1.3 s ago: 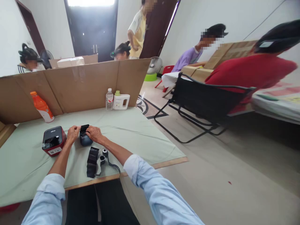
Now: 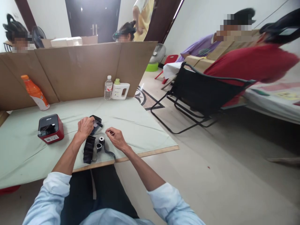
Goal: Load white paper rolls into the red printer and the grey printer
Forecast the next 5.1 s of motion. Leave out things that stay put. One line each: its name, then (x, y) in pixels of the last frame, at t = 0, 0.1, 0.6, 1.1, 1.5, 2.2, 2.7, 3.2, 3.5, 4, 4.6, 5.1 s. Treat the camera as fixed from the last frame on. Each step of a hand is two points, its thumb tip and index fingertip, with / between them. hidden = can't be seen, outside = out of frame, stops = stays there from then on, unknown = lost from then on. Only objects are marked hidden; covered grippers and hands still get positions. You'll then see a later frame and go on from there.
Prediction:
small grey printer: (95, 124) (95, 125) (92, 125) (86, 124) (86, 124) (86, 124) (86, 124) (86, 124) (86, 125) stops
small paper roll with black tail: (99, 147) (99, 147) (99, 147) (99, 147) (99, 147) (99, 145) (90, 134) (87, 129) (87, 127) (87, 121) (83, 120) (83, 120)
white roll with dark tail: hidden hidden (112, 129) (97, 125) (108, 139) (105, 141) stops
left hand: (92, 123)/(95, 122) (92, 123)/(95, 122) (91, 121)/(87, 114) (83, 125)/(80, 120) (94, 142)/(98, 136) (98, 145)/(100, 145) (87, 132)/(88, 129) (81, 125)/(86, 124) (81, 124)/(86, 122) (81, 124)/(85, 119) (80, 116)/(80, 116) (78, 119)/(80, 119)
right hand: (107, 132)/(105, 132) (104, 132)/(105, 126) (110, 126)/(110, 128) (97, 123)/(98, 126) (108, 141)/(108, 139) (109, 140)/(108, 135) (96, 132)/(96, 128) (89, 129)/(88, 126) (89, 129)/(88, 127) (89, 122)/(93, 122) (88, 123)/(90, 122) (85, 121)/(87, 121)

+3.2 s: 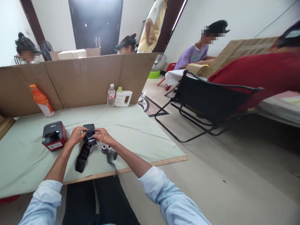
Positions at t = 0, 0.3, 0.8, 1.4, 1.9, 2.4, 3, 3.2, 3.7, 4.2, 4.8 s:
small paper roll with black tail: (90, 137) (90, 134) (91, 128) (87, 127) (87, 127) (87, 127) (86, 126) (86, 125) (85, 126) hidden hidden
left hand: (85, 132)/(89, 131) (85, 131)/(90, 129) (85, 131)/(89, 126) (84, 123)/(83, 123) (82, 126)/(84, 126) (83, 128)/(87, 127) (82, 127)/(86, 126) (82, 127)/(86, 126) (83, 130)/(86, 129) (84, 135)/(84, 131) (85, 141)/(84, 129)
right hand: (93, 137)/(92, 133) (93, 136)/(91, 134) (93, 129)/(96, 129) (92, 130)/(94, 129) (88, 129)/(91, 128) (88, 127)/(91, 129) (89, 130)/(89, 130) (89, 130)/(88, 129) (89, 130)/(89, 127) (93, 139)/(92, 139) (91, 137)/(90, 138)

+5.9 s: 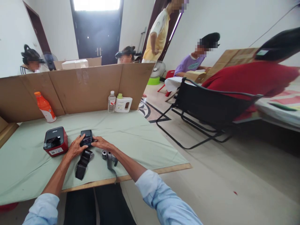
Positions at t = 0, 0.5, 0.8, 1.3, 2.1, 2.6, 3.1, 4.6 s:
small grey printer: (86, 138) (95, 135) (94, 136) (94, 136) (94, 136) (94, 136) (95, 137) (95, 138)
left hand: (86, 146)/(85, 135) (94, 142)/(94, 131) (94, 143)/(93, 133) (94, 143)/(93, 133) (93, 144)/(93, 133) (94, 144)/(93, 134) (95, 145)/(94, 135) (94, 147)/(94, 136)
right hand: (91, 145)/(90, 143) (100, 141)/(97, 139) (98, 142)/(97, 141) (99, 142)/(97, 140) (99, 142)/(98, 141) (99, 142)/(96, 139) (99, 143)/(96, 134) (100, 144)/(100, 141)

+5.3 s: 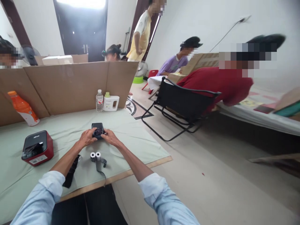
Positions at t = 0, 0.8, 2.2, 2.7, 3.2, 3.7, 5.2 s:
red printer with black lid: (38, 148) (38, 148) (38, 148) (36, 153) (56, 146) (67, 145) (67, 147)
white roll with long black strip: (93, 156) (93, 158) (84, 170) stops
white roll with dark tail: (98, 156) (98, 157) (89, 173) stops
left hand: (95, 139)/(97, 129) (90, 162)/(94, 154) (48, 159)/(47, 150) (36, 156)/(32, 149) (57, 151)/(52, 143) (63, 153)/(58, 144) (55, 157)/(54, 149)
right hand: (101, 135)/(101, 134) (96, 161)/(94, 153) (88, 159)/(86, 154) (43, 163)/(44, 149) (63, 158)/(60, 148) (79, 152)/(78, 141) (88, 154)/(86, 143)

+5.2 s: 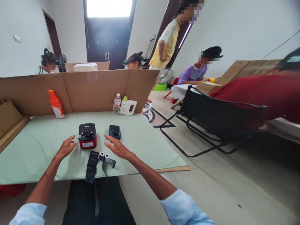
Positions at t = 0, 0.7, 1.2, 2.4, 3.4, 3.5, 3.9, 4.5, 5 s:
left hand: (78, 141)/(77, 136) (86, 137)/(83, 132) (87, 130)/(88, 131) (83, 141)/(83, 133) (83, 142)/(83, 138) (83, 142)/(83, 138) (84, 141)/(83, 138) (81, 136)/(84, 131) (84, 132)/(88, 127)
right hand: (104, 144)/(103, 135) (92, 140)/(92, 131) (92, 139)/(91, 131) (94, 142)/(91, 134) (95, 142)/(91, 135) (95, 142)/(91, 134) (95, 142)/(93, 130) (90, 141)/(88, 133) (91, 124)/(90, 126)

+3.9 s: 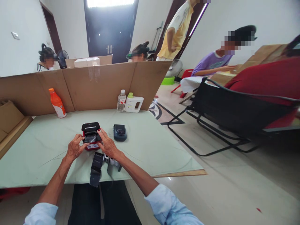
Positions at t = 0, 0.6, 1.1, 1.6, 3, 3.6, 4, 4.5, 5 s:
white roll with long black strip: (106, 158) (106, 158) (106, 158) (106, 158) (107, 156) (100, 159) (99, 160) stops
white roll with short black tail: hidden hidden (91, 128) (95, 122) (117, 157) stops
left hand: (87, 143)/(86, 140) (84, 138)/(87, 132) (87, 133)/(90, 128) (96, 129)/(97, 129) (92, 156)/(100, 151) (91, 163)/(97, 154) (95, 161)/(98, 155) (98, 165)/(103, 157) (96, 164)/(100, 154)
right hand: (99, 143)/(96, 131) (93, 142)/(91, 134) (94, 124)/(93, 127) (100, 115)/(100, 117) (135, 156)/(131, 152) (106, 159)/(102, 157) (104, 160)/(100, 158) (103, 165)/(98, 161) (102, 167)/(97, 160)

